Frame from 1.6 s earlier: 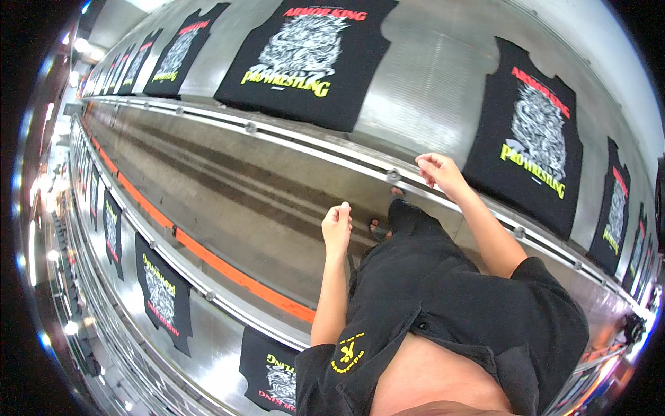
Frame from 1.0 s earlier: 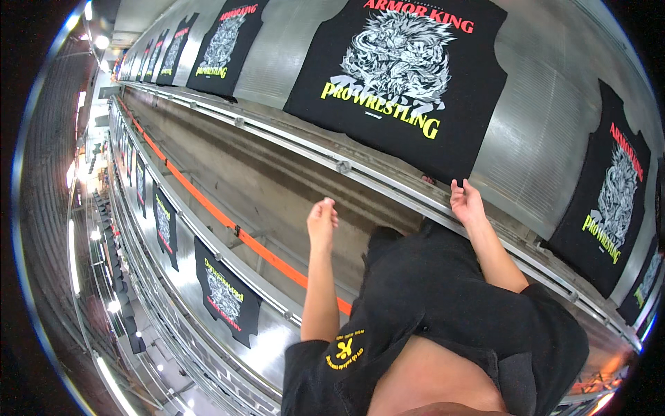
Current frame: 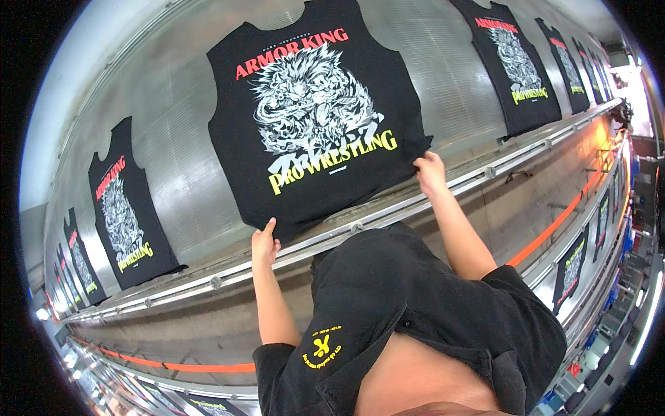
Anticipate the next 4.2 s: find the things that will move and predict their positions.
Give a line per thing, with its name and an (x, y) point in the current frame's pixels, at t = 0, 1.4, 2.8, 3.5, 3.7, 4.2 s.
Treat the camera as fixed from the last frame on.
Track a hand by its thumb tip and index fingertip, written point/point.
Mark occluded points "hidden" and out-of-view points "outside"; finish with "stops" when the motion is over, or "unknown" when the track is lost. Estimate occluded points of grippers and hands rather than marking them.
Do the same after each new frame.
black printed sleeveless shirt: (315, 112) (307, 52) (279, 39) (289, 48) (288, 66) (304, 90)
left hand: (272, 217)/(271, 228) (226, 69)/(241, 60) unknown
right hand: (416, 161)/(416, 155) (356, 37)/(349, 44) outside (471, 67)/(467, 57) (431, 92)/(427, 87) (431, 114)/(429, 115)

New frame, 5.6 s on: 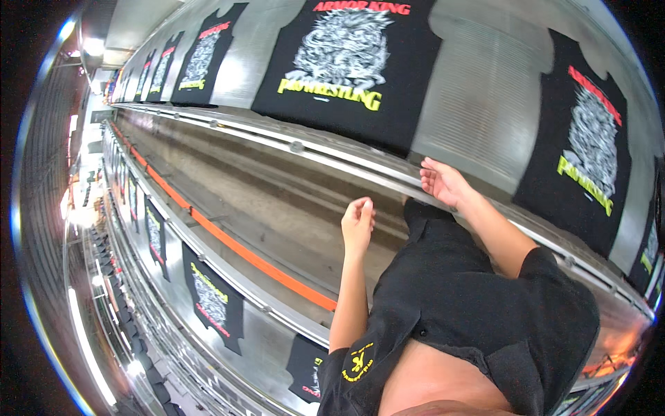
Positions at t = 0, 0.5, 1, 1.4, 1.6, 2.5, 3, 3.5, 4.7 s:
black printed sleeveless shirt: (345, 57) (345, 57) (349, 52) (334, 41) (344, 49) outside outside outside (344, 31)
left hand: (368, 202)/(369, 201) (263, 143)/(268, 143) (252, 97)/(256, 109) (288, 95)/(283, 105) (286, 99)/(287, 105) outside outside unknown
right hand: (429, 159)/(426, 166) (407, 140)/(402, 150) (383, 115)/(381, 128) (334, 94)/(343, 101) (375, 132)/(383, 127) outside unknown

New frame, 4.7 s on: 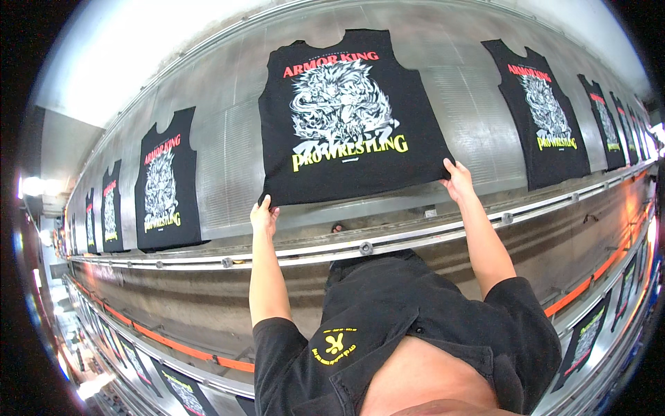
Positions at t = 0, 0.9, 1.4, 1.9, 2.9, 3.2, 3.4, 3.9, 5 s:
black printed sleeveless shirt: (341, 114) (318, 131) stops
black printed sleeveless shirt: (163, 185) (163, 185) (163, 185) (163, 185) (163, 189) (171, 193) (169, 189) (161, 175) (93, 163)
left hand: (267, 195)/(267, 197) (229, 279)/(231, 279) (169, 270)/(173, 270) (138, 254)/(141, 254) (145, 240)/(148, 238) (148, 239)/(155, 239) (155, 245)/(160, 246) (140, 201)/(144, 201) (45, 203)/(46, 198)
right hand: (447, 159)/(445, 158) (318, 209)/(320, 206) (207, 232)/(211, 238) (193, 233)/(195, 243) (169, 238)/(173, 233) (174, 231)/(176, 232) (167, 240)/(172, 238) (150, 202)/(151, 203) unknown

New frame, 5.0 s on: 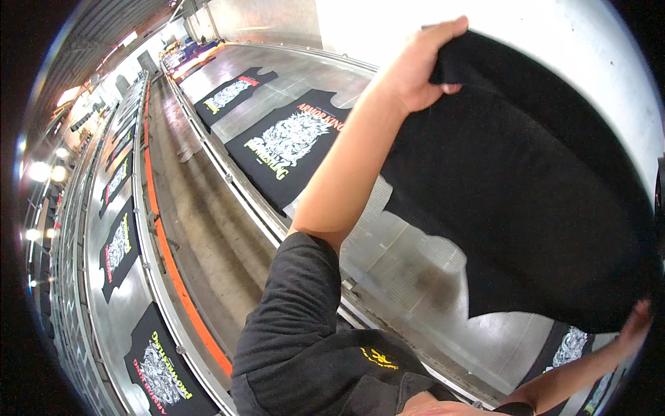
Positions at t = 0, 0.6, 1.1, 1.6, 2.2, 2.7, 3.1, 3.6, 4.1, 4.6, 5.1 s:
black printed sleeveless shirt: (530, 187) (546, 170) (472, 241) (458, 254) (453, 250) stops
black printed sleeveless shirt: (291, 142) (291, 142) (291, 142) (291, 142) (291, 142) (291, 142) (291, 142) (291, 142) (281, 139) stops
left hand: (464, 32)/(473, 38) (437, 48)/(443, 56) (378, 225)/(375, 230) (353, 245)/(348, 242) (327, 263)/(324, 253) (249, 264)/(252, 265) (220, 219)/(221, 222) (214, 161)/(215, 164) (228, 146)/(223, 153) (234, 155)/(230, 158) (232, 156)/(236, 158)

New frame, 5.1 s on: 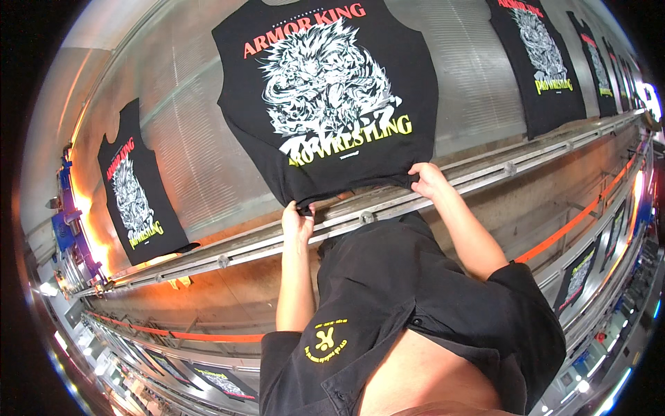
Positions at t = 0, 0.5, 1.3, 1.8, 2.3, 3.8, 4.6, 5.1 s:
black printed sleeveless shirt: (327, 96) (317, 69) (267, 49) (338, 75) outside (314, 99) (274, 107) (274, 107)
left hand: (296, 200)/(300, 194) (296, 125)/(297, 131) (68, 287)/(60, 255) (75, 142)/(94, 130) unknown
right hand: (409, 170)/(402, 160) (365, 106)/(354, 110) (561, 51)/(541, 34) (565, 0)/outside unknown

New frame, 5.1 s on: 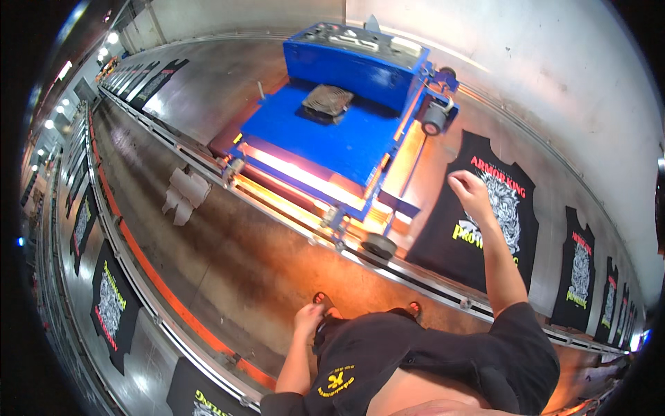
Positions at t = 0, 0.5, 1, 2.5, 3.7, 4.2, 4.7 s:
black printed sleeveless shirt: (269, 130) (269, 130) (269, 130) (269, 130) (270, 133) (277, 120) (271, 59)
left hand: (316, 310)/(316, 311) (258, 356)/(260, 358) (236, 309)/(239, 312) (201, 143)/(201, 148) (211, 158)/(215, 159) (237, 121)/(237, 124) (198, 31)/(205, 28)
right hand: (451, 178)/(452, 178) (379, 66)/(386, 54) (388, 53)/(396, 48) (296, 194)/(288, 194) (265, 182)/(267, 181) (262, 139)/(262, 143) (279, 32)/(280, 27)

